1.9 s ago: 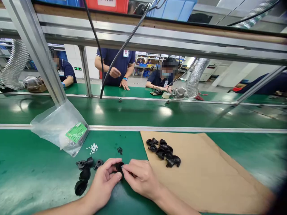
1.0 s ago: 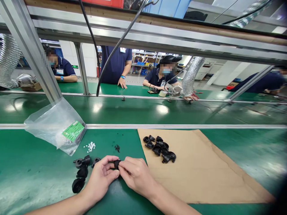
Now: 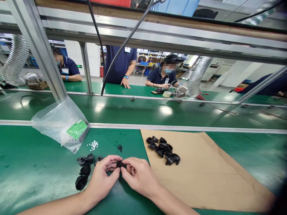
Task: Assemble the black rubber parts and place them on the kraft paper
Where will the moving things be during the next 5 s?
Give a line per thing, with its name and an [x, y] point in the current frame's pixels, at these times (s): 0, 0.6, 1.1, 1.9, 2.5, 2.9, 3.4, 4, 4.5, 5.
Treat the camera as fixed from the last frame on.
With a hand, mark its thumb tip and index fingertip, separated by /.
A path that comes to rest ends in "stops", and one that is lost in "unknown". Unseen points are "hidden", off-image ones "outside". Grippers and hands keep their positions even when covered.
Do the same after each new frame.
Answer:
black rubber elbow part: [120, 165] [121, 166] [153, 144] [150, 149] stops
black rubber elbow part: [85, 171] [85, 171] [86, 171] [113, 194] stops
black rubber elbow part: [81, 183] [81, 183] [81, 182] [126, 194] stops
left hand: [120, 169]/[122, 160] [123, 168]/[123, 161] [68, 189]/[95, 154] [91, 140]/[97, 143] [95, 145]/[97, 149] [109, 150]/[110, 156] [118, 158]/[117, 167] [119, 159]/[117, 169] [119, 158]/[115, 167] [119, 159]/[114, 168]
right hand: [124, 168]/[122, 169] [124, 168]/[124, 171] [154, 145]/[152, 148] [128, 156]/[122, 153] [125, 159]/[120, 158] [126, 158]/[122, 154] [127, 158]/[124, 161] [120, 162]/[119, 165] [121, 163]/[115, 164] [120, 165]/[115, 169]

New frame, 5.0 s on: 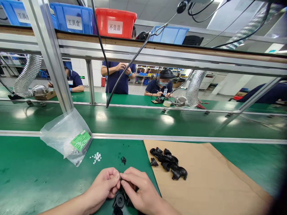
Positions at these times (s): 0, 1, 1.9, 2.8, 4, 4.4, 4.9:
black rubber elbow part: [120, 199] [116, 187] [123, 177] [123, 176] [122, 175] [122, 176] [146, 159]
left hand: [123, 173]/[118, 184] [125, 188]/[129, 184] [123, 174]/[124, 169] [123, 173]/[125, 170] [121, 178]/[123, 176] [121, 179]/[123, 178] [125, 186]/[125, 180]
right hand: [124, 181]/[119, 185] [129, 171]/[126, 174] [129, 177]/[126, 186] [128, 177]/[129, 190] [125, 177]/[123, 178] [124, 178]/[125, 185] [149, 160]/[149, 163]

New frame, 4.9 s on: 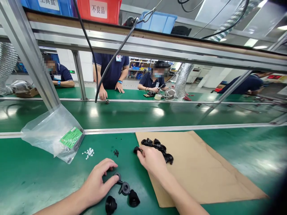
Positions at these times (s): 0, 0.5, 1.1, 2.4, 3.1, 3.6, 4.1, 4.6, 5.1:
black rubber elbow part: [137, 150] [149, 148] stops
black rubber elbow part: [117, 178] [117, 178] [117, 178] [117, 178] [117, 178] [117, 178] [117, 178] [117, 178] [114, 184]
left hand: [117, 176]/[118, 170] [118, 183]/[121, 184] [94, 152]/[95, 148] [105, 161]/[107, 167] [115, 161]/[113, 172] [115, 164]/[112, 173] [114, 161]/[111, 171] [114, 160]/[111, 171] [121, 182]/[119, 176]
right hand: [140, 151]/[140, 153] [154, 150]/[154, 148] [125, 157]/[119, 151] [127, 160]/[126, 163] [119, 165]/[118, 169] [117, 167]/[116, 171] [117, 170]/[109, 167] [118, 169]/[110, 167] [122, 163]/[119, 166]

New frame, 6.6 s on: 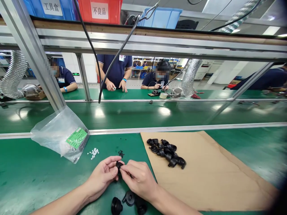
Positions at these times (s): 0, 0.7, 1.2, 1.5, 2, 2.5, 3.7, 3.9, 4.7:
black rubber elbow part: [119, 166] [119, 165] [118, 167] [117, 167] [117, 168] [118, 169] [153, 159] stops
left hand: [120, 170]/[121, 158] [120, 168]/[121, 160] [121, 169]/[121, 161] [119, 170]/[120, 168] [117, 172]/[119, 170] [118, 171]/[120, 171] [94, 149]/[98, 151] [95, 150]/[98, 154] [120, 163]/[118, 171]
right hand: [124, 167]/[123, 176] [122, 168]/[122, 173] [123, 166]/[121, 170] [122, 168]/[119, 170] [122, 171]/[119, 171] [123, 171]/[120, 171] [130, 159]/[124, 154] [131, 159]/[128, 161] [123, 167]/[121, 170]

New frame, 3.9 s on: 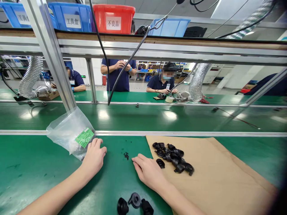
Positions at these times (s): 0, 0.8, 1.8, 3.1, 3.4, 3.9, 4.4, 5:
left hand: [102, 151]/[104, 154] [127, 164]/[124, 173] [126, 166]/[123, 174] [126, 165]/[122, 173] stops
right hand: [136, 162]/[134, 163] [130, 169]/[127, 172] [129, 172]/[123, 172] [129, 173]/[122, 170] [129, 175]/[122, 171] [129, 171]/[123, 172] [130, 169]/[124, 168] [131, 172]/[130, 176]

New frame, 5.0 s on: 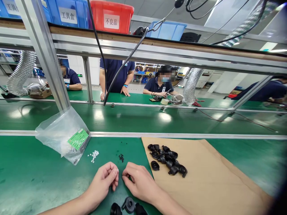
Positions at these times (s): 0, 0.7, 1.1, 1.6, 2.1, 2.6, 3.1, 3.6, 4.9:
black rubber elbow part: [116, 210] [116, 210] [116, 210] [116, 210] [115, 209] [119, 178] [122, 173] [115, 171] [115, 175]
tiny white plastic cap: [117, 171] hidden hidden hidden [127, 166] [122, 178] [125, 168] [121, 171] hidden
left hand: [119, 167]/[117, 177] [120, 169]/[118, 177] [119, 168]/[117, 176] [120, 169]/[117, 179] outside/[129, 201] [120, 168]/[115, 174] [121, 194]/[125, 167] [120, 177]/[121, 165] [124, 185]/[121, 172]
right hand: [125, 175]/[124, 179] [122, 174]/[117, 174] [122, 177]/[114, 173] [122, 179]/[114, 177] [131, 168]/[127, 169] [124, 178]/[120, 181] [126, 169]/[125, 172] [122, 170]/[119, 172] [124, 175]/[128, 188]

